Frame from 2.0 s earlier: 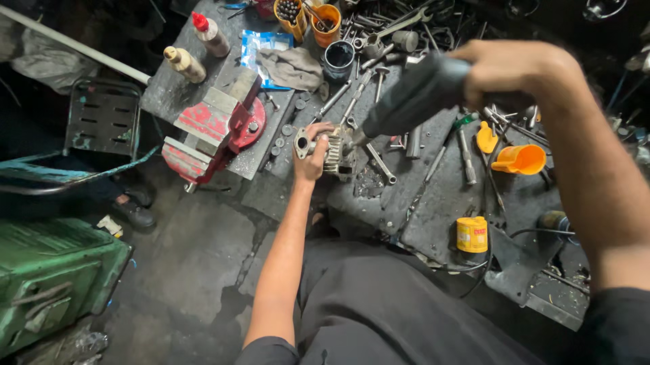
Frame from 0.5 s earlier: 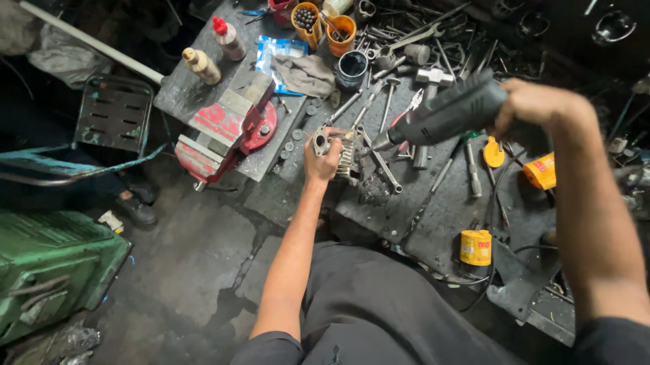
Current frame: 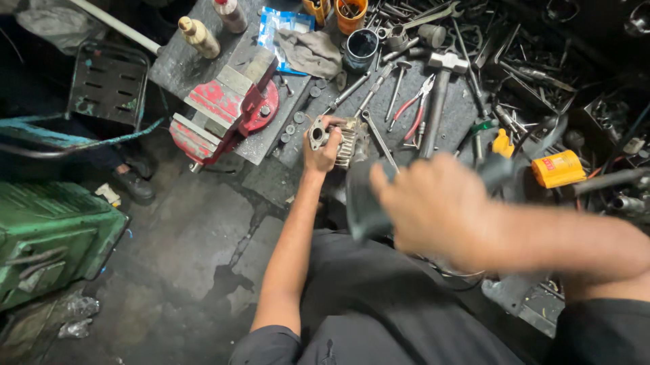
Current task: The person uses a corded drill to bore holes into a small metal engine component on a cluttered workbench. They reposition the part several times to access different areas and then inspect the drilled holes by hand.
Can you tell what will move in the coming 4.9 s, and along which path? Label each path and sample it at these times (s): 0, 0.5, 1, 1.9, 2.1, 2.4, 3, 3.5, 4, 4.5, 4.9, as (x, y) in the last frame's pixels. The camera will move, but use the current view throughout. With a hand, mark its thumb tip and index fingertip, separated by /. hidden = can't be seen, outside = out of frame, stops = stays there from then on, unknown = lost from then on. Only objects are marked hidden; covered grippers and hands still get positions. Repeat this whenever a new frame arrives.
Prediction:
grey corded drill: (368, 198) (449, 229) (522, 224) (447, 113) (391, 189) (405, 218) (463, 205) (442, 95) (403, 192) (460, 226) (470, 233)
finned metal engine cylinder head: (341, 142) (332, 147) (355, 150) (346, 149) (347, 151) (345, 150) (349, 152) (346, 147) (347, 148) (335, 148) (320, 164)
left hand: (338, 130)/(342, 123) (310, 132)/(321, 120) (350, 139)/(354, 130) (345, 141)/(346, 130) (345, 141)/(346, 130) (345, 141)/(345, 129) (345, 143)/(344, 130) (344, 137)/(343, 126) (342, 138)/(343, 128) (308, 138)/(282, 121) (289, 184)/(283, 167)
right hand: (409, 220)/(383, 167) (497, 260)/(469, 204) (535, 282)/(553, 244) (503, 139)/(473, 92) (462, 208)/(410, 160) (443, 264)/(416, 194) (484, 252)/(478, 219) (508, 111)/(486, 91) (455, 218)/(424, 161) (470, 280)/(477, 245) (468, 290)/(472, 269)

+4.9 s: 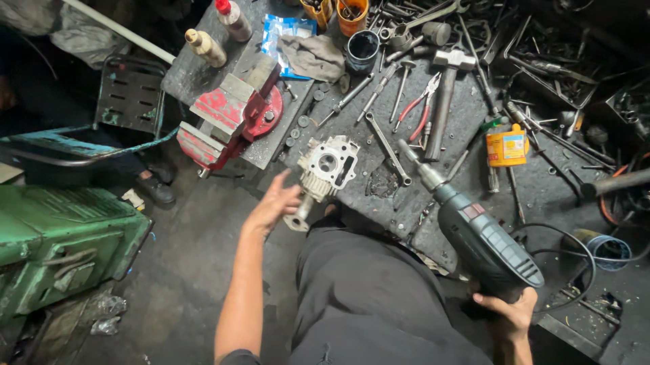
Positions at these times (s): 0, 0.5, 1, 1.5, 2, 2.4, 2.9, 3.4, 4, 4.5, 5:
grey corded drill: (482, 238) (436, 229) (408, 200) (403, 200) (370, 227) (423, 156) (367, 225) (455, 224) (478, 232) (440, 234) (463, 231)
finned metal engine cylinder head: (327, 167) (325, 125) (321, 126) (322, 126) (321, 122) (321, 119) (320, 120) (314, 136) (307, 137) (348, 154) (353, 159)
left hand: (296, 188)/(291, 171) (324, 159)/(308, 122) (321, 158)/(307, 122) (323, 159)/(308, 123) (321, 154)/(307, 117) (321, 150)/(307, 114) (320, 153)/(307, 114) (311, 183)/(291, 155) (367, 115)/(370, 101) (337, 133)/(342, 123) (361, 147)/(369, 134)
right hand: (479, 298)/(484, 277) (453, 283)/(464, 246) (428, 248)/(432, 197) (436, 246)/(427, 190) (405, 267)/(385, 218) (457, 199)/(444, 151) (404, 267)/(380, 218) (463, 275)/(483, 228) (476, 288)/(502, 247) (455, 290)/(467, 243) (478, 287)/(478, 255)

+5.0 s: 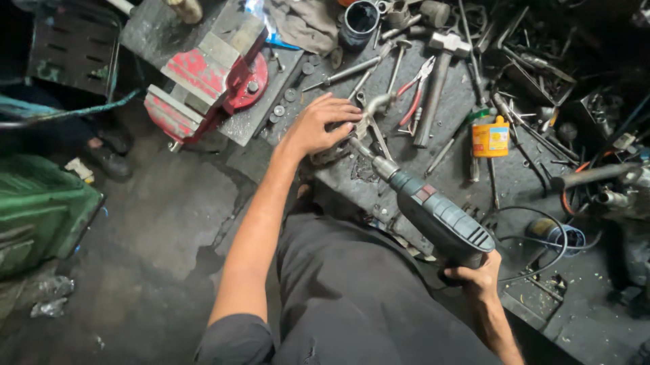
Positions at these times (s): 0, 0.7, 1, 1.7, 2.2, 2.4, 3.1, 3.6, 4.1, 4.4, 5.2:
grey corded drill: (440, 218) (410, 220) (406, 226) (404, 231) (402, 225) (392, 228) (422, 222) (424, 216) (404, 225) (403, 225) (390, 234)
right hand: (451, 272)/(452, 241) (426, 272)/(435, 222) (418, 269)/(430, 223) (420, 276)/(427, 226) (416, 276)/(422, 221) (408, 280)/(413, 226) (433, 275)/(425, 256) (440, 273)/(433, 255) (422, 273)/(424, 226) (419, 276)/(421, 221) (408, 280)/(414, 225)

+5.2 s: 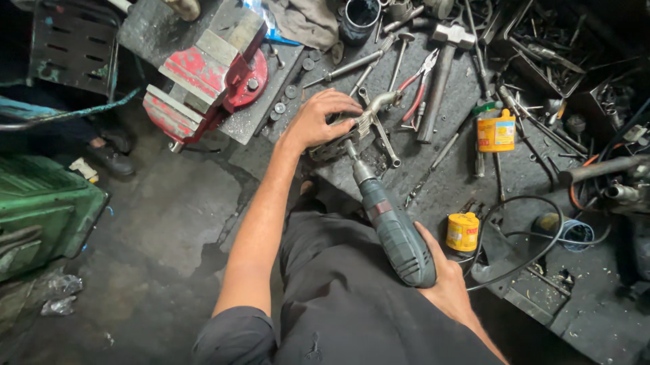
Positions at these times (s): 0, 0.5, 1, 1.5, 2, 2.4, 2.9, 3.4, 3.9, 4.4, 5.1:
grey corded drill: (394, 231) (410, 224) (408, 232) (399, 230) (392, 235) (390, 234) (386, 232) (394, 234) (392, 235) stops
right hand: (412, 278)/(419, 222) (429, 281)/(429, 228) (429, 278)/(428, 232) (414, 276)/(422, 225) (400, 277)/(417, 226) (400, 274)/(414, 227) (392, 276)/(411, 224) (405, 271)/(418, 224) (398, 276)/(415, 223) (397, 278)/(414, 225) (397, 282)/(414, 226)

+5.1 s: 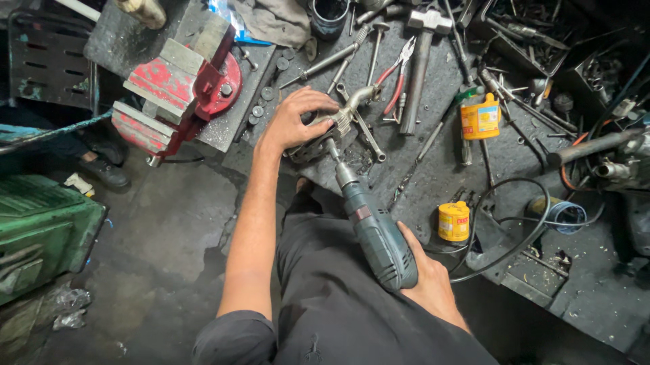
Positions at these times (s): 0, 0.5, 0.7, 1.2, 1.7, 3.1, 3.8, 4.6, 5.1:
grey corded drill: (378, 235) (380, 236) (395, 229) (409, 221) (408, 218) (414, 216) (401, 213) (445, 231) (430, 221)
finned metal engine cylinder head: (320, 139) (320, 138) (320, 137) (320, 134) (319, 137) (318, 135) (322, 134) (324, 124) (324, 131)
left hand: (331, 123)/(333, 108) (330, 124)/(334, 108) (330, 124)/(335, 108) (336, 120)/(338, 109) (338, 118)/(337, 108) (338, 113)/(337, 107) (340, 109)/(336, 102) (384, 86)/(364, 90) (307, 120)/(301, 107)
right hand: (388, 278)/(402, 221) (393, 275)/(408, 222) (409, 281)/(425, 232) (424, 271)/(431, 224) (421, 270)/(418, 244) (435, 277)/(414, 250) (429, 263)/(422, 215) (453, 290)/(448, 268) (443, 279)/(436, 248)

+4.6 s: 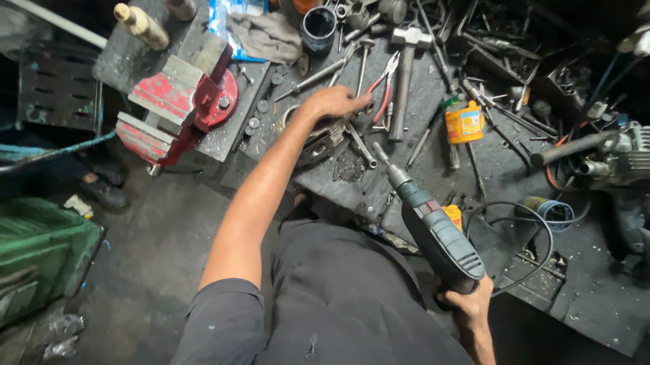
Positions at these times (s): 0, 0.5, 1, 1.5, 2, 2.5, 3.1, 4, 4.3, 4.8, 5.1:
grey corded drill: (439, 235) (423, 225) (430, 203) (404, 100) (336, 203) (433, 233) (416, 205) (218, 149) (306, 208) (440, 205) (463, 227)
finned metal engine cylinder head: (318, 137) (316, 140) (314, 140) (315, 142) (309, 143) (318, 149) (311, 153) (325, 159) (310, 146) (307, 142) (312, 137)
left hand: (373, 99)/(355, 104) (300, 130)/(295, 118) (305, 130)/(320, 122) (304, 126)/(319, 122) (301, 127)/(316, 121) (280, 126)/(298, 124) (237, 153)/(249, 135) (248, 145)/(243, 131) (246, 141)/(245, 130) (272, 127)/(233, 126) (296, 109)/(256, 105)
right hand: (450, 294)/(444, 273) (439, 282)/(430, 251) (463, 255)/(452, 231) (469, 122)/(427, 92) (384, 226)/(344, 168) (461, 289)/(463, 228) (456, 259)/(449, 206) (254, 149)/(269, 118) (349, 240)/(308, 184) (456, 266)/(443, 232) (477, 285)/(468, 259)

